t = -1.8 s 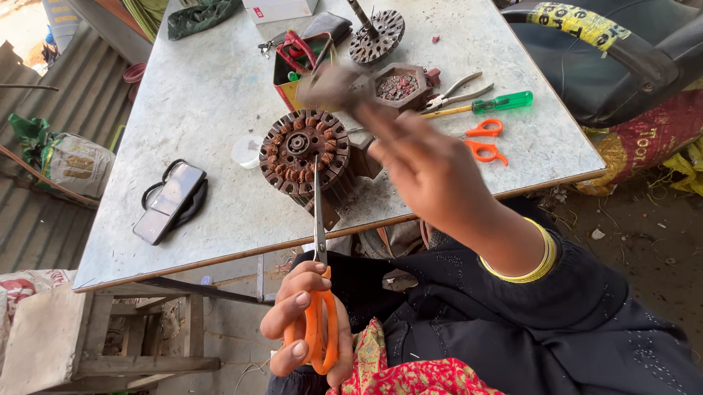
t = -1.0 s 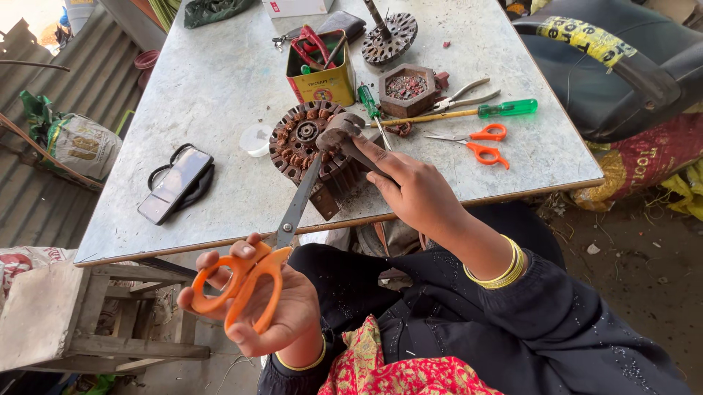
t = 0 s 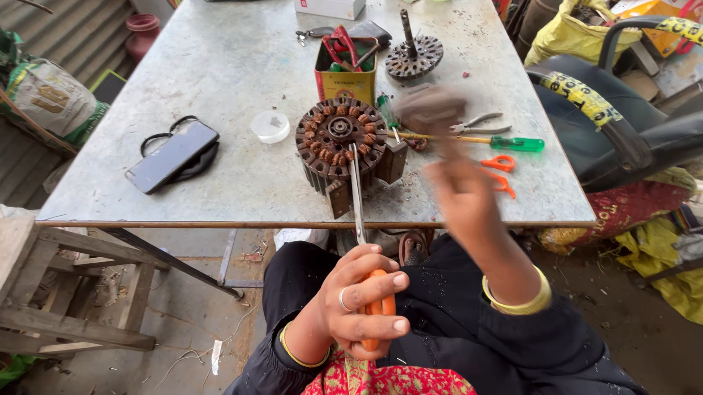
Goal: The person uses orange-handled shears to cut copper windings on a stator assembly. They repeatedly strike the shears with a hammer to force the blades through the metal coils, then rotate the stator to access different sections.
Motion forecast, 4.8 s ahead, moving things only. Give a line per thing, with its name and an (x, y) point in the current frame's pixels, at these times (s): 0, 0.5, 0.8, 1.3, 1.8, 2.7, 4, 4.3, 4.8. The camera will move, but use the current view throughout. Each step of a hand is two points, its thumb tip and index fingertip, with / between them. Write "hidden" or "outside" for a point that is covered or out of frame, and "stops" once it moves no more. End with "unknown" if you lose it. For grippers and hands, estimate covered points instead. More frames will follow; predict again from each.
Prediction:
large orange-handled shears: (362, 244) (357, 236) (353, 236) (352, 236) (374, 231) (413, 229) (533, 131) (514, 133) (521, 132)
metal hammer: (453, 154) (479, 166) (445, 149) (381, 171) (479, 185) (487, 190) stops
small orange-handled scissors: (491, 170) (491, 170) (491, 170) (491, 170) (491, 170) (491, 170) (491, 170) (491, 170) (489, 145)
left hand: (392, 331)/(405, 321) (387, 328)/(379, 300) (374, 334)/(355, 302) (378, 335)/(357, 299) (439, 333)/(398, 270) (398, 258)/(348, 184) (321, 215)/(282, 182) (320, 213)/(285, 182) (325, 210)/(295, 184)
right hand: (427, 167)/(440, 120) (464, 173)/(480, 131) (421, 156)/(438, 112) (387, 186)/(377, 155) (462, 189)/(451, 169) (443, 242)/(419, 252) (529, 162)/(551, 137) (519, 157)/(521, 141) (504, 165)/(500, 150)

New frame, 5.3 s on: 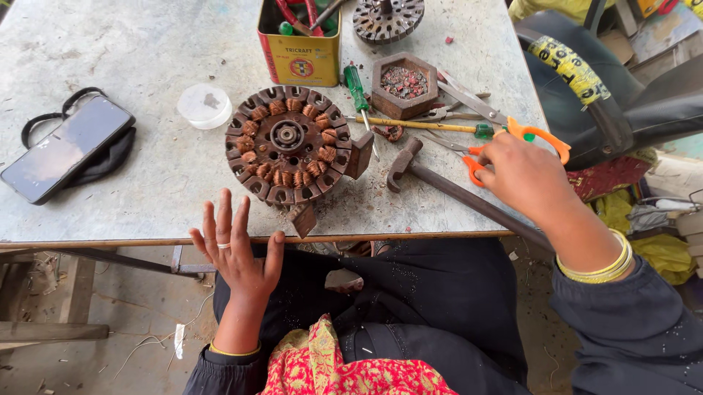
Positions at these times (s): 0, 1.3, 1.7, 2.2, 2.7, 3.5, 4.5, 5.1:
small orange-handled scissors: (466, 155) (353, 345) (374, 334) (373, 250) (347, 235) (336, 232) (337, 224) (330, 229)
left hand: (279, 228)/(243, 199) (339, 321)/(339, 333) (324, 302)/(330, 297) (263, 164)/(243, 99) (249, 164)/(240, 108) (245, 163)/(236, 107) (245, 164)/(235, 106) (245, 168)/(228, 110)
right hand: (476, 171)/(484, 163) (382, 345)/(356, 330) (400, 370)/(349, 344) (399, 261)/(357, 272) (356, 256)/(342, 259) (349, 247)/(323, 259) (363, 221)/(329, 249) (318, 256)/(351, 252)

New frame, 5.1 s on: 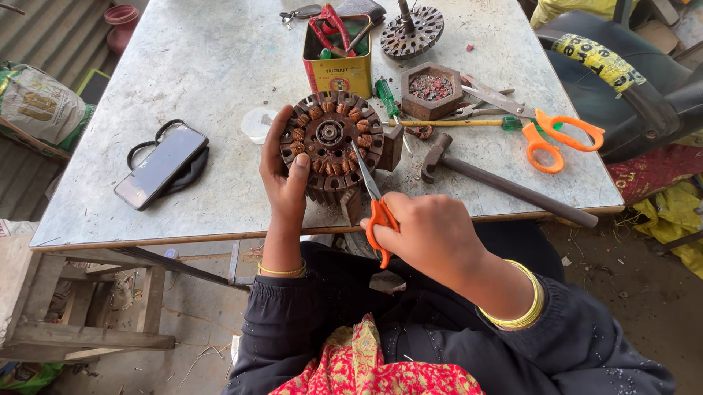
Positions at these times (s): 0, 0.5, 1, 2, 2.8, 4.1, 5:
small orange-handled scissors: (377, 202) (388, 192) (377, 197) (375, 197) (379, 189) (389, 181) (376, 188)
left hand: (304, 156)/(288, 113) (301, 156)/(289, 113) (302, 155)/(288, 113) (300, 150)/(289, 107) (310, 101)/(319, 94) (310, 98)/(324, 93) (315, 104)/(324, 96)
right hand: (367, 227)/(395, 223) (411, 183)/(386, 215) (388, 200)/(368, 221) (370, 210)/(369, 217) (379, 199)/(373, 215) (397, 177)/(389, 208) (392, 181)/(367, 215)

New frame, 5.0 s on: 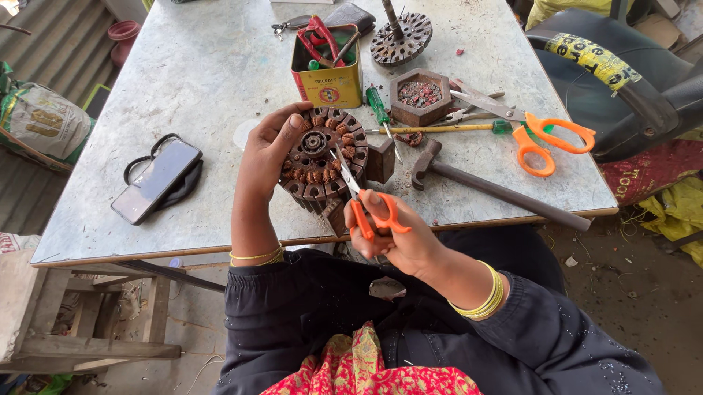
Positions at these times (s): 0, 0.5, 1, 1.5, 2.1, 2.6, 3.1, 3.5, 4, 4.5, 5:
small orange-handled scissors: (360, 197) (361, 204) (362, 201) (355, 205) (359, 194) (356, 207) (364, 203) (368, 202) (360, 195) (385, 194) (391, 231)
right hand: (375, 190)/(353, 224) (364, 213)/(354, 230) (384, 194)/(353, 228) (364, 211)/(350, 229) (385, 184)/(350, 223) (352, 220)/(354, 229) (346, 233)/(388, 218) (357, 234)/(391, 215) (375, 188)/(353, 227) (400, 200)/(378, 225) (407, 241)/(386, 264)

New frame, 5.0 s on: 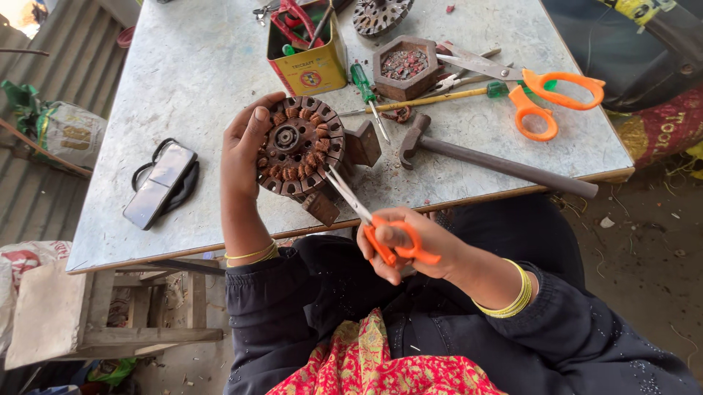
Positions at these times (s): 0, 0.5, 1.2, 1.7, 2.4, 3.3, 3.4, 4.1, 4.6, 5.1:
small orange-handled scissors: (370, 221) (351, 222) (337, 199) (345, 209) (349, 203) (331, 193) (326, 191) (337, 196) (328, 189) (336, 196)
left hand: (262, 108)/(282, 98) (248, 111)/(276, 103) (261, 117)/(268, 105) (253, 115)/(267, 104) (241, 113)/(258, 107) (241, 115)/(258, 106) (242, 115)/(257, 106) (248, 115)/(261, 107) stops
right hand: (383, 231)/(371, 254) (351, 237)/(355, 249) (344, 199)/(342, 226) (359, 204)/(347, 235) (342, 220)/(361, 227) (323, 201)/(344, 219) (322, 195)/(341, 221) (333, 211)/(347, 222) (325, 196)/(346, 218) (336, 206)/(349, 223)

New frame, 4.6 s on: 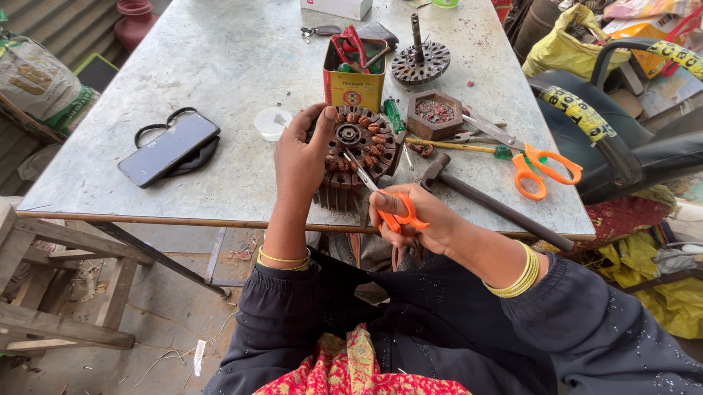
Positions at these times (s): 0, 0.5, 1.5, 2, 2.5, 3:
small orange-handled scissors: (377, 192) (379, 201) (382, 208) (366, 206) stops
left hand: (331, 109)/(327, 108) (328, 109)/(329, 108) (315, 115)/(321, 120) (324, 120)/(319, 115) (305, 88)/(335, 105) (310, 94)/(338, 111)
right hand: (378, 196)/(380, 223) (381, 208)/(380, 229) (406, 194)/(377, 242) (373, 207)/(359, 236) (379, 199)/(363, 232) (367, 216)/(361, 234)

